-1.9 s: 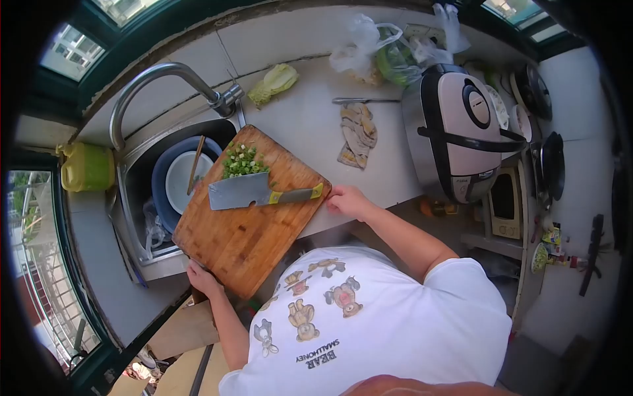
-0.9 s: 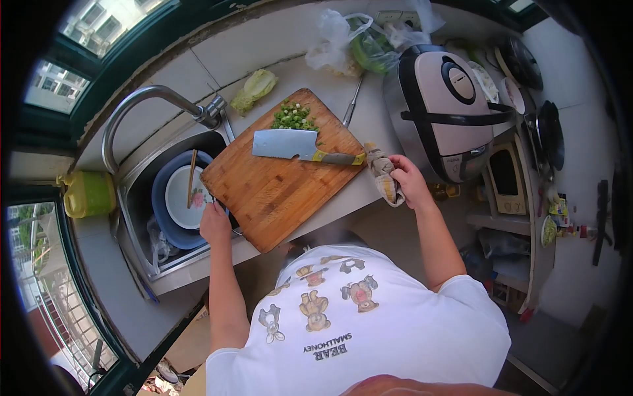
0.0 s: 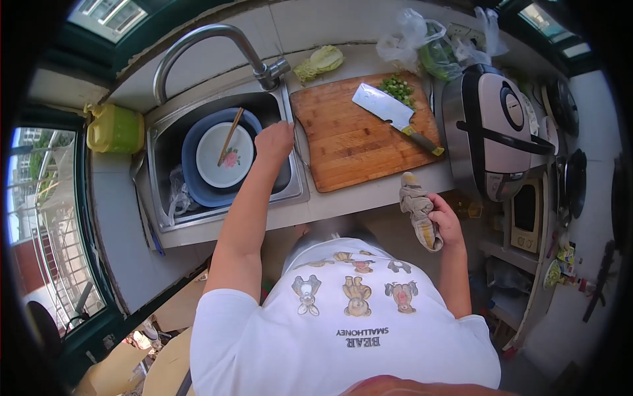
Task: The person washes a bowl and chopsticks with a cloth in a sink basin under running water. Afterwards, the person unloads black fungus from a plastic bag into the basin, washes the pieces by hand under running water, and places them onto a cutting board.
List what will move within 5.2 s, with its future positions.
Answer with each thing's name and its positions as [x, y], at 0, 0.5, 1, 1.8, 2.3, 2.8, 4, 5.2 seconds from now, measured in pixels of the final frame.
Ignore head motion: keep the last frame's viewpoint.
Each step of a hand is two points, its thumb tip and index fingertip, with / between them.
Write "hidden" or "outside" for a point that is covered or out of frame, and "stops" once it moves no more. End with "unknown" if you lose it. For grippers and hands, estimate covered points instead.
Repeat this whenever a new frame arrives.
gray and yellow dishcloth: [419, 212] [256, 174] [233, 173] [233, 173] [233, 174] [215, 165] [205, 154] [205, 151]
wooden chopsticks: [230, 137] [230, 137] [230, 137] [218, 149] [195, 164] [212, 171] [200, 179] [200, 173]
left hand: [291, 125]/[283, 134] [225, 232]/[226, 233] [223, 224]/[224, 224] [206, 184]/[212, 181] [201, 182]/[205, 179] [207, 186]/[209, 192] [196, 193]/[198, 196] [190, 187]/[196, 191]
right hand: [430, 217]/[420, 196] [242, 173]/[241, 169] [282, 62]/[273, 54] [233, 148]/[237, 148] [223, 168]/[226, 165] [206, 152]/[213, 145] [193, 161]/[197, 156] [202, 146]/[205, 142]

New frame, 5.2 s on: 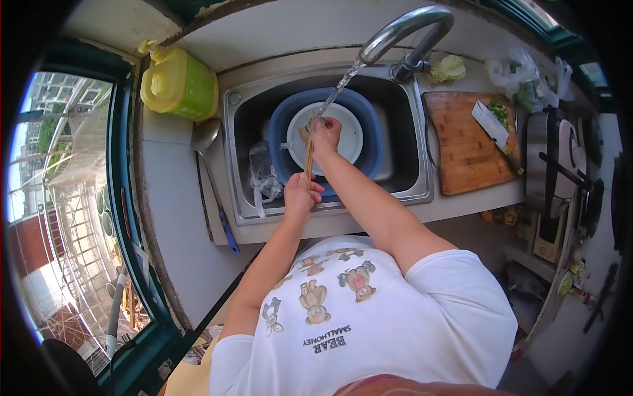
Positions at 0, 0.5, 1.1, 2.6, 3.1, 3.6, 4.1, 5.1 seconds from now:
gray and yellow dishcloth: [310, 131] [309, 153] [317, 117] [328, 137] stops
wooden chopsticks: [310, 156] [309, 151] [314, 164] [312, 126] [328, 104] [361, 157] [486, 278] [515, 351]
left hand: [303, 173]/[310, 178] [307, 175]/[315, 178] [312, 194]/[316, 198] [323, 129]/[325, 125] [330, 114]/[331, 109] [372, 169]/[374, 162] [460, 269]/[460, 264] [518, 271]/[517, 268]
right hand: [315, 124]/[316, 120] [306, 150]/[314, 140] [314, 115]/[312, 113] [353, 122]/[355, 110] [427, 60]/[432, 45] [350, 178]/[351, 163] [488, 301]/[481, 295] [516, 352]/[513, 350]

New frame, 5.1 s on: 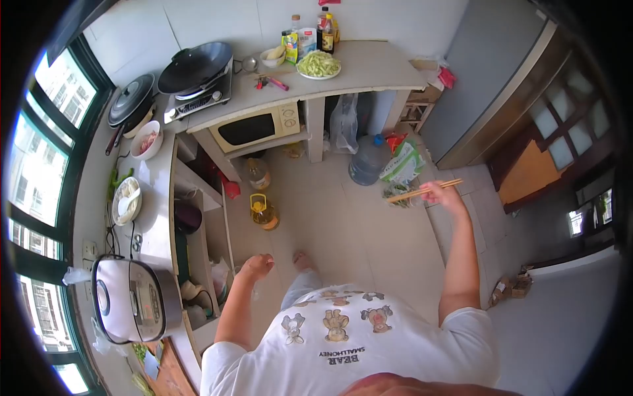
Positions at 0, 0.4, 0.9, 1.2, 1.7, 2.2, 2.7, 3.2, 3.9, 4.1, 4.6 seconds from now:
wooden chopsticks: [423, 191] [395, 51] outside outside hidden hidden hidden hidden hidden hidden hidden
left hand: [271, 266]/[271, 263] [259, 193]/[260, 191] [262, 137]/[260, 139] [266, 133]/[263, 137] [286, 156]/[282, 158] [377, 279]/[377, 282] [360, 349]/[359, 349] outside outside outside outside
right hand: [426, 189]/[421, 196] [396, 43]/[393, 50] outside outside [291, 43]/[288, 41] [300, 220]/[298, 221] [257, 336]/[252, 337] outside outside outside outside

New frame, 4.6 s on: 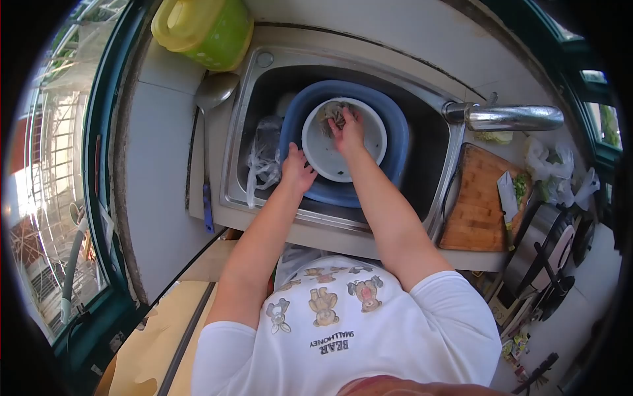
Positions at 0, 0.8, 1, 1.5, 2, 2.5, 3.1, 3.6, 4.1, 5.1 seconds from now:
gray and yellow dishcloth: [332, 115] [314, 135] [329, 158] [326, 138] [331, 136] [355, 151] [341, 138] [336, 114] [327, 138] [318, 155]
white bowl with pink flowers: [344, 140] [342, 135] [344, 136] [344, 146] [351, 156] [339, 151] [333, 147] [332, 146] [339, 140] [341, 145]
left hand: [292, 143]/[306, 149] [290, 135]/[307, 143] [314, 139]/[313, 141] [322, 161]/[317, 145] [333, 167]/[321, 138] [329, 151]/[316, 127] [328, 146]/[310, 117] [319, 141]/[303, 118] [327, 142]/[313, 115] [315, 118]/[318, 121]
right hand: [333, 115]/[341, 110] [310, 150]/[314, 140] [344, 173]/[341, 161] [319, 156]/[316, 146] [335, 158]/[329, 138] [359, 152]/[360, 135] [360, 151]/[353, 141] [343, 136]/[336, 125] [329, 136]/[324, 127] [313, 174]/[320, 149]

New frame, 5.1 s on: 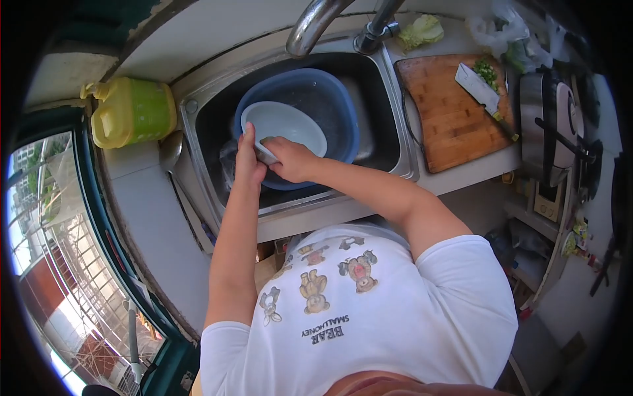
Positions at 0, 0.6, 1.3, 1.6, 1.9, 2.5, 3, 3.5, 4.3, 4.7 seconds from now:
gray and yellow dishcloth: [267, 153] [266, 148] [265, 140] [253, 94] [306, 122] [242, 129] [292, 133] [300, 130] [303, 136] [304, 139]
white bowl with pink flowers: [284, 134] [256, 132] [259, 133] [265, 137] [266, 149] [248, 130] [245, 139] [240, 150] [271, 146] [263, 129]
left hand: [246, 127]/[256, 126] [229, 157]/[240, 141] [273, 170]/[270, 144] [271, 171]/[272, 143] [262, 181]/[259, 150] [223, 141]/[240, 126] [209, 156]/[221, 138] [228, 161]/[231, 149] [275, 176]/[273, 148] [285, 166]/[293, 146]
right hand: [269, 170]/[264, 148] [304, 112]/[302, 115] [275, 171]/[264, 156] [246, 120]/[240, 110] [294, 101]/[284, 107] [251, 172]/[234, 150] [299, 147]/[290, 123] [302, 133]/[294, 122] [299, 104]/[302, 107] [294, 125]/[308, 111]

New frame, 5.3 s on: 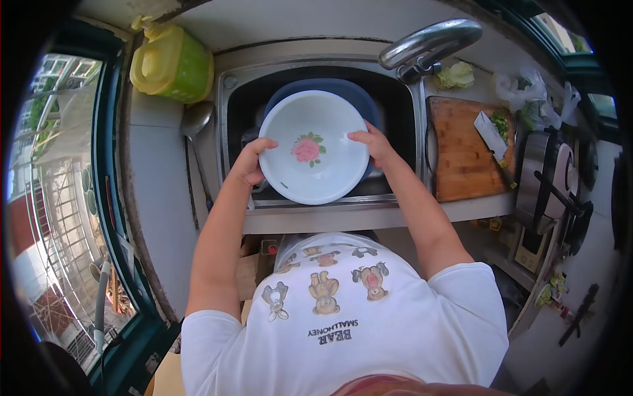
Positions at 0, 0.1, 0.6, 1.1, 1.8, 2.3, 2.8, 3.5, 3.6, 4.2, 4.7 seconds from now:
gray and yellow dishcloth: [331, 141] [330, 141] [325, 140] [284, 151] [299, 153] [327, 136] [341, 154] [385, 143] [385, 142] [381, 133] [381, 141]
white bowl with pink flowers: [314, 148] [308, 147] [276, 128] [298, 118] [298, 122] [268, 128] [250, 140] [240, 147] [239, 147] [228, 156] [224, 159]
blue plastic basin: [322, 129] [322, 129] [322, 129] [322, 129] [322, 129] [322, 129] [322, 129] [327, 134] [327, 134] [353, 130] [348, 129]
left hand: [275, 145]/[283, 135] [271, 154]/[279, 141] [268, 141]/[245, 119] [267, 117]/[262, 105] [288, 136]/[265, 102] [259, 155]/[231, 121] [241, 167]/[211, 135] [230, 173]/[202, 142] [229, 171]/[200, 141] [218, 177]/[192, 146] [216, 179]/[189, 149]
right hand: [351, 134]/[347, 122] [345, 122]/[340, 115] [332, 136]/[330, 126] [274, 140]/[269, 137] [300, 156]/[300, 143] [329, 149]/[324, 132] [335, 159]/[336, 152] [379, 147]/[389, 137] [376, 148]/[387, 143] [380, 137]/[387, 132] [381, 142]/[387, 138]

